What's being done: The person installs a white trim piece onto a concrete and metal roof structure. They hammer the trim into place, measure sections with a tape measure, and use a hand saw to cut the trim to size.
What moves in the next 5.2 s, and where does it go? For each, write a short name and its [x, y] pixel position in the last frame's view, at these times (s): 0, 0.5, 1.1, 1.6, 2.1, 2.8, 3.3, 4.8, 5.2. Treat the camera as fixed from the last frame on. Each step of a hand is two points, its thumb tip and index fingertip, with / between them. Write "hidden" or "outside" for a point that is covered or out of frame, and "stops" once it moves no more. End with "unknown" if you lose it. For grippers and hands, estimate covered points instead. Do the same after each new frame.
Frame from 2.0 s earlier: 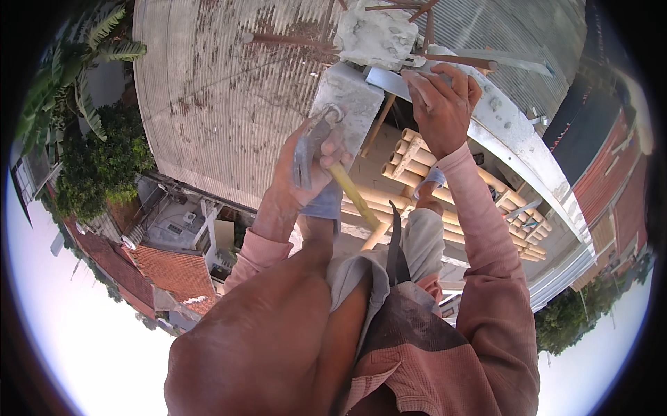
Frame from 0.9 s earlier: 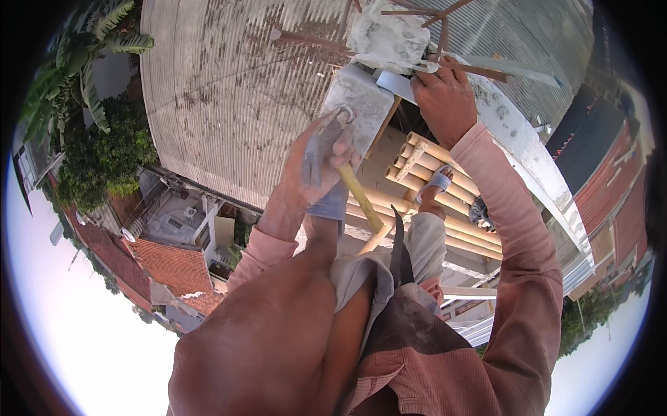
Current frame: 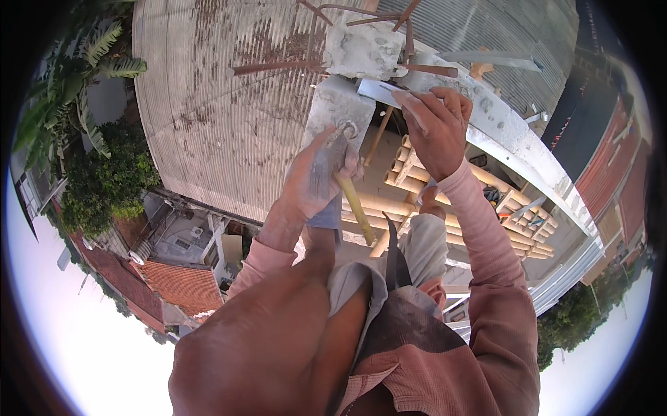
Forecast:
claw hammer with yellow handle: [345, 184] [379, 210] [357, 189] [352, 195] [352, 192] [425, 164] [457, 86] [441, 121] [385, 208]
small metal nail: hidden [400, 139] [385, 154] [374, 144] [379, 145] [306, 110] [252, 89] hidden [331, 130]
left hand: [329, 130]/[358, 132] [404, 147]/[422, 150] [361, 139]/[380, 150] [347, 131]/[372, 141] [358, 130]/[379, 141] [401, 93]/[422, 107] [268, 93]/[284, 90] [308, 78]/[322, 77] [321, 131]/[342, 142]
right hand: [408, 109]/[402, 98] [424, 164]/[420, 151] [411, 63]/[415, 32] [397, 60]/[411, 48] [399, 74]/[401, 70] [406, 213]/[406, 211] [466, 94]/[454, 122] [447, 129]/[434, 147] [406, 254]/[410, 230]

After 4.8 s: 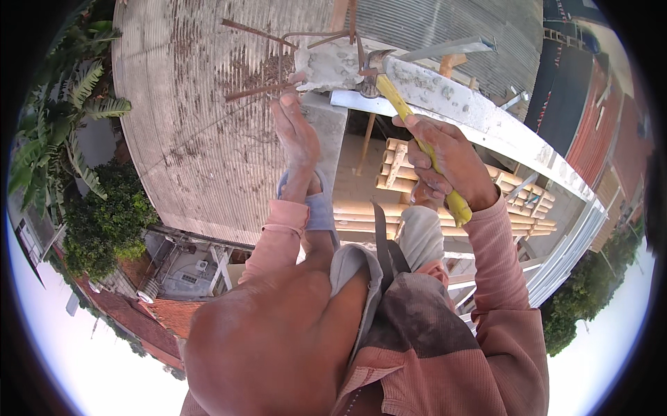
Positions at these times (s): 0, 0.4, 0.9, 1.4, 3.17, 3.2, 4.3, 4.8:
claw hammer with yellow handle: [406, 114] [372, 202] [366, 237] [365, 234] [381, 235] stops
small metal nail: hidden [315, 139] hidden hidden [348, 143] stops
left hand: [289, 96]/[302, 94] [306, 142]/[326, 148] [327, 155]/[340, 172] [325, 153]/[335, 170] [352, 151]/[359, 169] stops
right hand: [413, 120]/[405, 139] [398, 241]/[398, 218] [385, 69]/[387, 56] [379, 74]/[372, 65] [366, 67]/[366, 58] [365, 70]/[366, 60] [373, 75]/[374, 71] [372, 68]/[372, 64]

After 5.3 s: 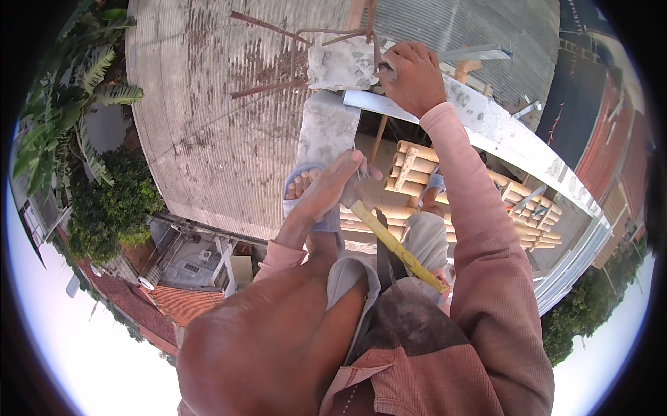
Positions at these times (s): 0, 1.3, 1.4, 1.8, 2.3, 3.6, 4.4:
claw hammer with yellow handle: [386, 236] [430, 204] [453, 208] [439, 233] [484, 230] [559, 156] [558, 155]
small metal nail: [354, 145] hidden hidden [511, 139] [525, 106] [515, 101] hidden
left hand: [356, 152]/[364, 171] [399, 180]/[387, 183] [442, 195]/[403, 190] [511, 150]/[501, 129] [525, 118]/[513, 111] [515, 113]/[502, 110] [508, 109]/[495, 104]
right hand: [384, 74]/[384, 61] [423, 207]/[421, 209] [448, 211]/[441, 212] [439, 237]/[431, 242] [479, 232]/[482, 230] [555, 153]/[557, 153] [556, 159]/[559, 158]

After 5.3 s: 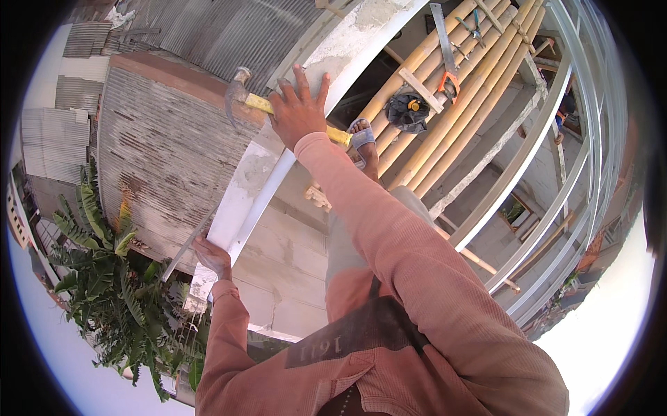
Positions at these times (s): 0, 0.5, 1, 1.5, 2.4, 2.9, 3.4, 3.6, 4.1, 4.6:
claw hammer with yellow handle: [287, 113] [328, 103] [423, 206] [382, 223] [381, 242] [382, 242] [382, 239] [381, 239] [378, 227] [387, 218]
black and yellow tape measure: [414, 105] [414, 105] [414, 105] [414, 105] [414, 105] [411, 102] [410, 107] [415, 138] [422, 203] [415, 229]
left hand: [198, 237]/[203, 237] [186, 242]/[184, 242] [182, 234]/[172, 230] [173, 215]/[173, 209] [398, 105]/[391, 99] [410, 106]/[399, 90] [403, 103]/[397, 99] [402, 123]/[401, 125] [413, 181]/[411, 199] [406, 205]/[403, 211]
right hand: [271, 115]/[274, 99] [332, 111]/[335, 93] [423, 209]/[420, 212] [381, 229]/[385, 229] [379, 243]/[383, 240] [382, 241]/[382, 241] [381, 238]/[383, 237] [379, 239]/[382, 237] [377, 233]/[381, 234] [387, 224]/[388, 227]

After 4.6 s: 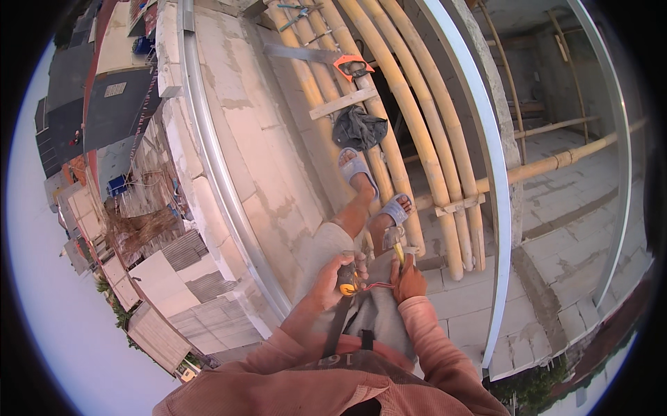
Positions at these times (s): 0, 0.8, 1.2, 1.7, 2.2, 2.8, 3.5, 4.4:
claw hammer with yellow handle: [398, 251] [348, 102] [337, 86] stops
black and yellow tape measure: [348, 281] [385, 233] [400, 233] [390, 226] [382, 220] [318, 226] [282, 234] [282, 201]
hand saw with orange handle: [321, 57] [321, 57] [321, 57] [325, 52] [302, 21] [359, 92] [448, 298] [216, 185]
left hand: [348, 254]/[358, 258] [393, 214]/[395, 227] [405, 214]/[408, 223] [398, 211]/[399, 213] [389, 205]/[395, 214] [326, 196]/[334, 206] [315, 196]/[305, 215] [319, 146]/[330, 167]
right hand: [394, 261]/[405, 259] [347, 106]/[349, 98] [338, 90]/[335, 81] [346, 78]/[349, 71] [326, 78]/[335, 78] [345, 206]/[356, 200] [330, 302]/[348, 287] [438, 324]/[426, 317]

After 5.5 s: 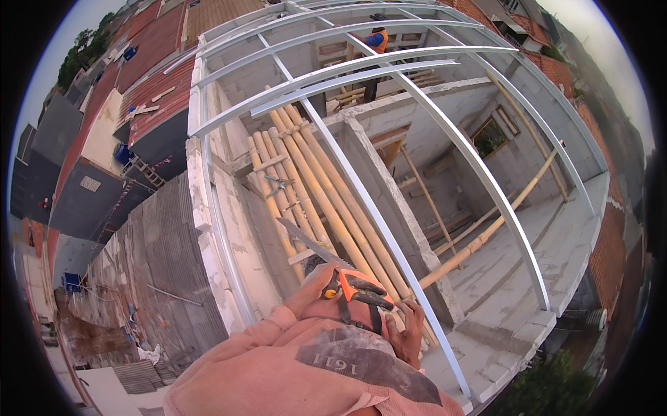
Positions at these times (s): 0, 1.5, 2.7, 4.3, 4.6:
black and yellow tape measure: [331, 289] [339, 264] [269, 266] [304, 260] [294, 253]
hand saw with orange handle: [327, 256] [403, 324] [363, 374] outside outside
left hand: [337, 264]/[342, 270] [350, 251]/[353, 258] [288, 265]/[284, 260] [316, 260]/[315, 261] [308, 255]/[305, 257]
right hand: [392, 318]/[401, 305] [401, 359]/[406, 364] [356, 387]/[351, 391] outside outside

